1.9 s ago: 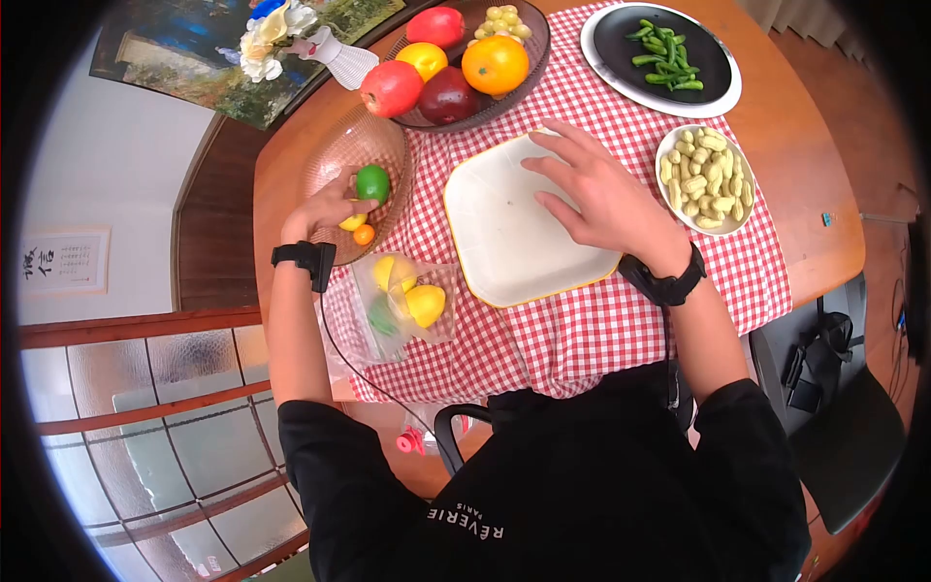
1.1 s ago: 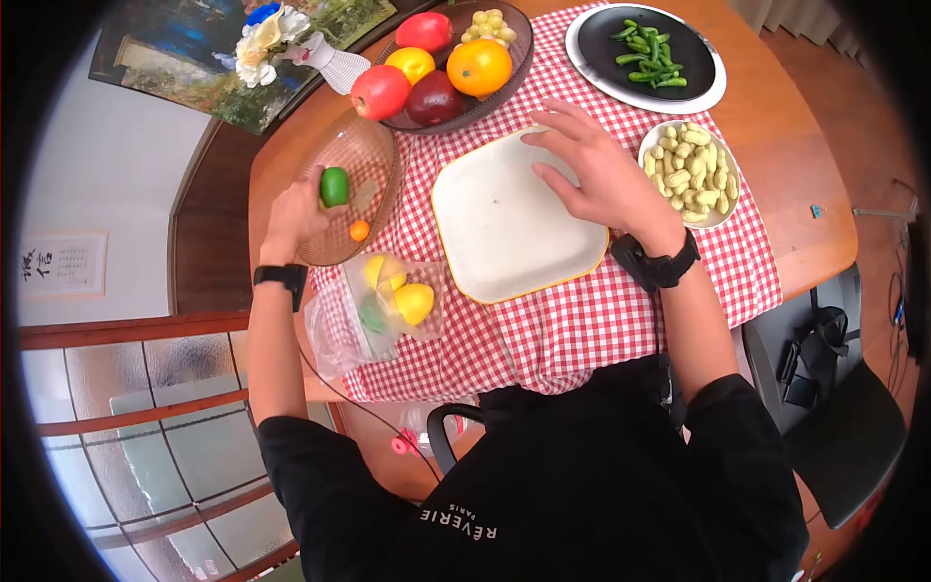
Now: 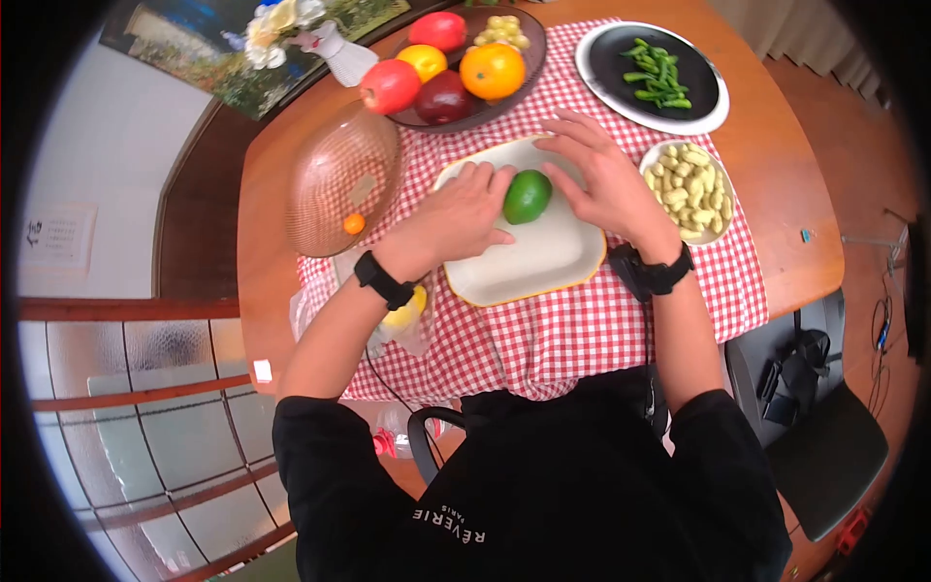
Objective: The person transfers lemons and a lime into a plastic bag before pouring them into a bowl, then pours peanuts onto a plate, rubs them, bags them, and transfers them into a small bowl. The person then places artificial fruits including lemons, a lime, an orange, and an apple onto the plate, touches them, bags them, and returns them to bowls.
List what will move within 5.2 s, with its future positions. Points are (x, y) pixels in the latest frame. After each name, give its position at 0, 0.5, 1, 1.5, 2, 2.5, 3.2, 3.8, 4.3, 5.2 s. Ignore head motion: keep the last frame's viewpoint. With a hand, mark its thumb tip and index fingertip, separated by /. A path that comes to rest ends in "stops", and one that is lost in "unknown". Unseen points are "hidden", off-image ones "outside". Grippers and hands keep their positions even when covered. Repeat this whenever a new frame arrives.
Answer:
green lime: (525, 196) (527, 197) (527, 197) (523, 199) (519, 216) (513, 219) (512, 222) (511, 215) (513, 218) (519, 217)
yellow lemon: (468, 181) (467, 211) stops
small orange kumquat: (354, 223) (354, 223) (374, 213) (510, 249) (490, 231) hidden hidden hidden hidden hidden
left hand: (507, 239)/(509, 175) (339, 214)/(346, 197) (383, 227)/(371, 201) (499, 257)/(504, 241) (502, 243)/(498, 206) (497, 242)/(499, 207) (506, 246)/(500, 208) (507, 249)/(498, 204) stops
right hand: (554, 170)/(542, 143) (555, 169)/(545, 144) (547, 178)/(538, 154) (531, 209)/(521, 181) (522, 240)/(514, 196) (531, 229)/(530, 191) (527, 232)/(523, 194) (531, 237)/(520, 195) (520, 236)/(529, 202) (529, 239)/(533, 192)

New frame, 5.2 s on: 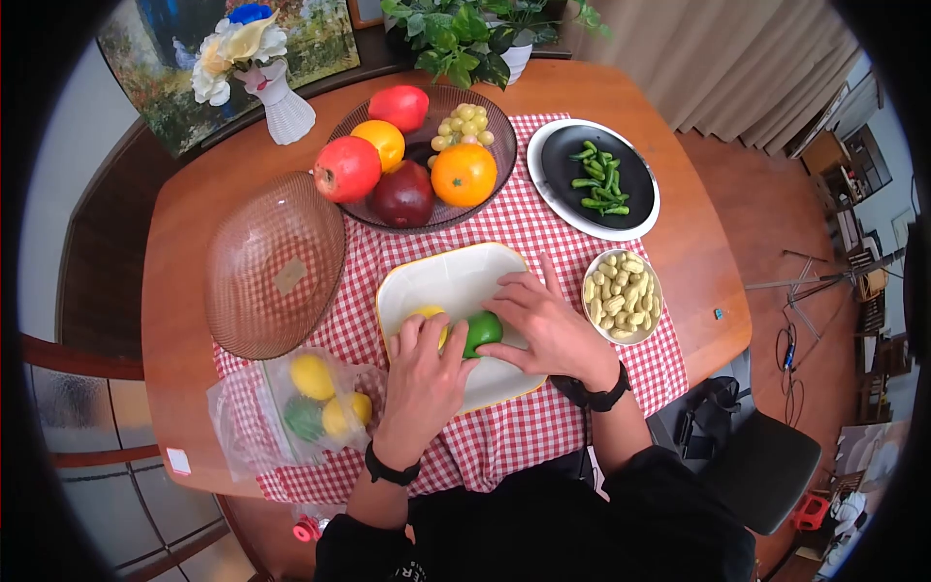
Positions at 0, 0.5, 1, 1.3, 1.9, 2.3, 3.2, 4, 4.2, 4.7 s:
right hand: (487, 354)/(489, 305) (488, 357)/(483, 307) (491, 353)/(485, 308) (491, 351)/(483, 314) (493, 349)/(486, 312) (491, 345)/(486, 310) (493, 343)/(489, 306) (492, 357)/(474, 320) (485, 363)/(472, 321) (491, 354)/(488, 312)

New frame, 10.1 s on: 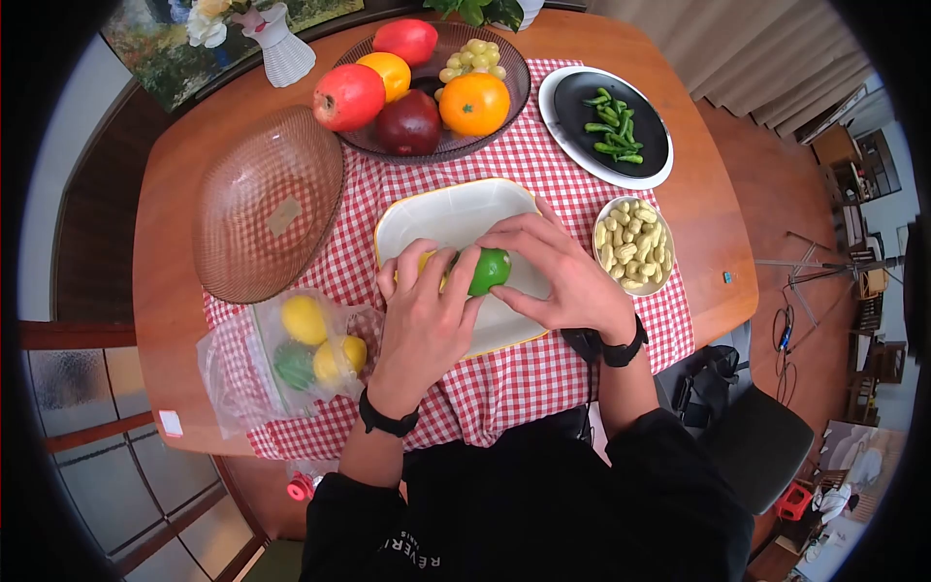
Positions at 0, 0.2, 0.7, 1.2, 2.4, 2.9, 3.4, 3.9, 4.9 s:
green lime: (484, 271) (483, 267) (478, 273) (489, 279) (490, 273) (497, 250) (543, 232) (532, 265) (308, 398)
clear zip bag with citrus fruit: (314, 345) (314, 345) (314, 345) (314, 345) (314, 345) (314, 345) (314, 345) (314, 345) (299, 391)
left hand: (474, 298)/(471, 250) (476, 295)/(471, 248) (477, 303)/(488, 256) (478, 302)/(478, 259) (477, 306)/(472, 254) (475, 297)/(477, 247) (441, 389)/(432, 384) (355, 405)/(352, 423) (338, 441)/(338, 443)
right hand: (501, 295)/(488, 248) (506, 284)/(493, 244) (494, 297)/(491, 252) (499, 304)/(491, 257) (502, 297)/(492, 247) (508, 278)/(504, 220) (536, 267)/(572, 210) (532, 292)/(556, 245) (331, 430)/(318, 385)

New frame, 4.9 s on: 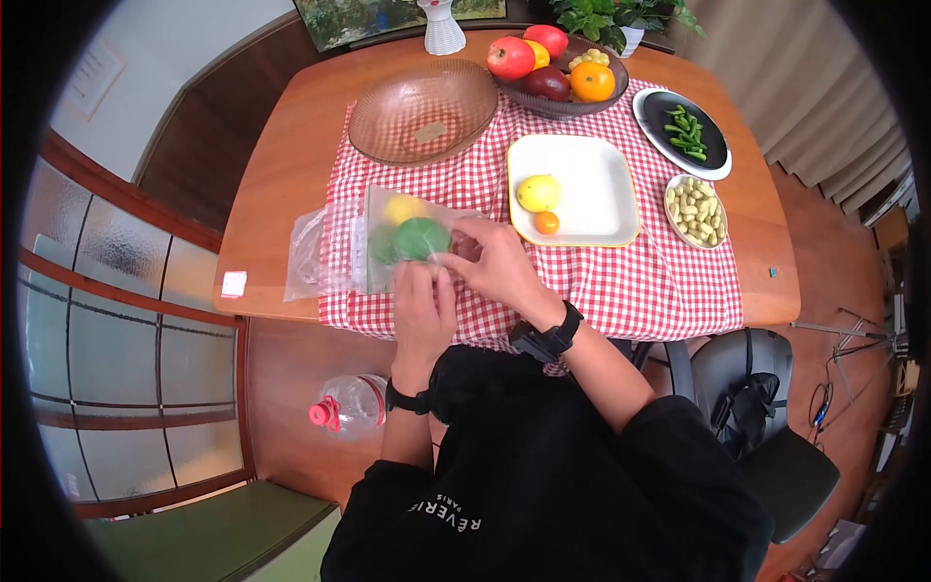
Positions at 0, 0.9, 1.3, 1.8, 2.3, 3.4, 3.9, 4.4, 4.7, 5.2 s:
green lime: (420, 240) (404, 227) stops
small orange kumquat: (547, 223) (547, 223) (545, 223) (596, 218) (589, 211) (605, 151) (625, 137) (598, 183) (612, 178) (520, 236)
clear zip bag with citrus fruit: (410, 240) (423, 240) stops
left hand: (439, 271)/(436, 275) (452, 271)/(445, 267) (483, 301)/(479, 311) (559, 281)/(557, 270) (558, 220)/(557, 198) (547, 273)/(551, 262) (543, 279)/(546, 270) stops
right hand: (437, 260)/(442, 220) (518, 224)/(510, 213) (549, 227)/(550, 222) (601, 218)/(598, 209) (595, 208)/(593, 204) (605, 163)/(603, 140) (619, 145)/(624, 121) (603, 197)/(597, 173) (613, 194)/(607, 167) (527, 241)/(514, 215)

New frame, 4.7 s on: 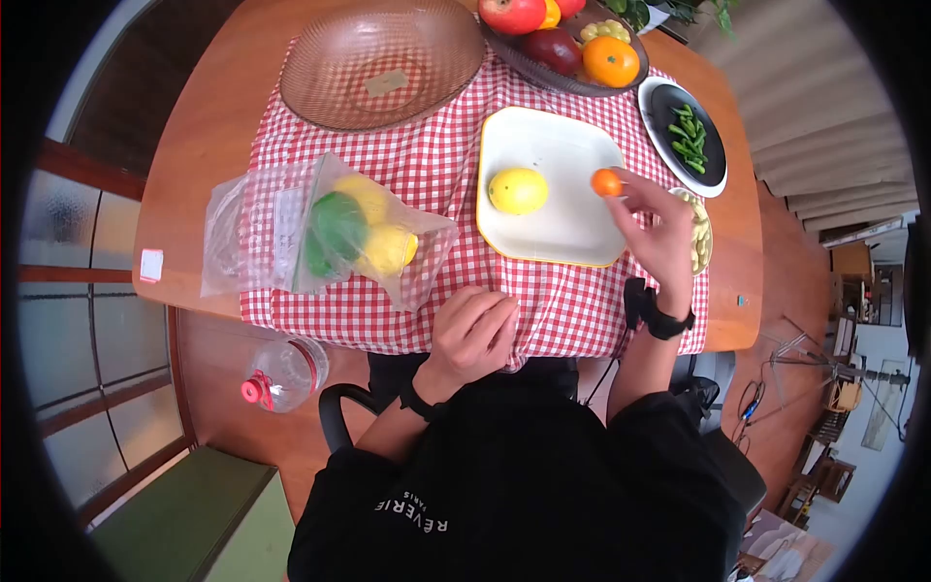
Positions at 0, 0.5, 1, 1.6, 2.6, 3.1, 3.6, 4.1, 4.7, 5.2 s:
yellow lemon: (518, 191) (518, 191) (518, 191) (528, 186) (555, 208) (552, 203) (556, 213) (552, 211) (568, 211) (555, 210)
small orange kumquat: (608, 183) (488, 251) (398, 215) stops
left hand: (509, 306)/(512, 300) (508, 308)/(510, 302) (501, 316)/(503, 310) (514, 312)/(519, 303) (546, 244)/(558, 196) (539, 246)/(543, 195) (541, 241)/(546, 197) (544, 248)/(553, 197) (556, 254)/(571, 202) (550, 238)/(549, 188)
right hand: (609, 207)/(609, 174) (501, 271)/(490, 238) (446, 253)/(436, 236) (553, 211)/(543, 167) (581, 218)/(582, 191) (582, 221)/(581, 190) (592, 208)/(587, 190) (572, 232)/(574, 187) (580, 234)/(574, 186) (590, 239)/(583, 181)

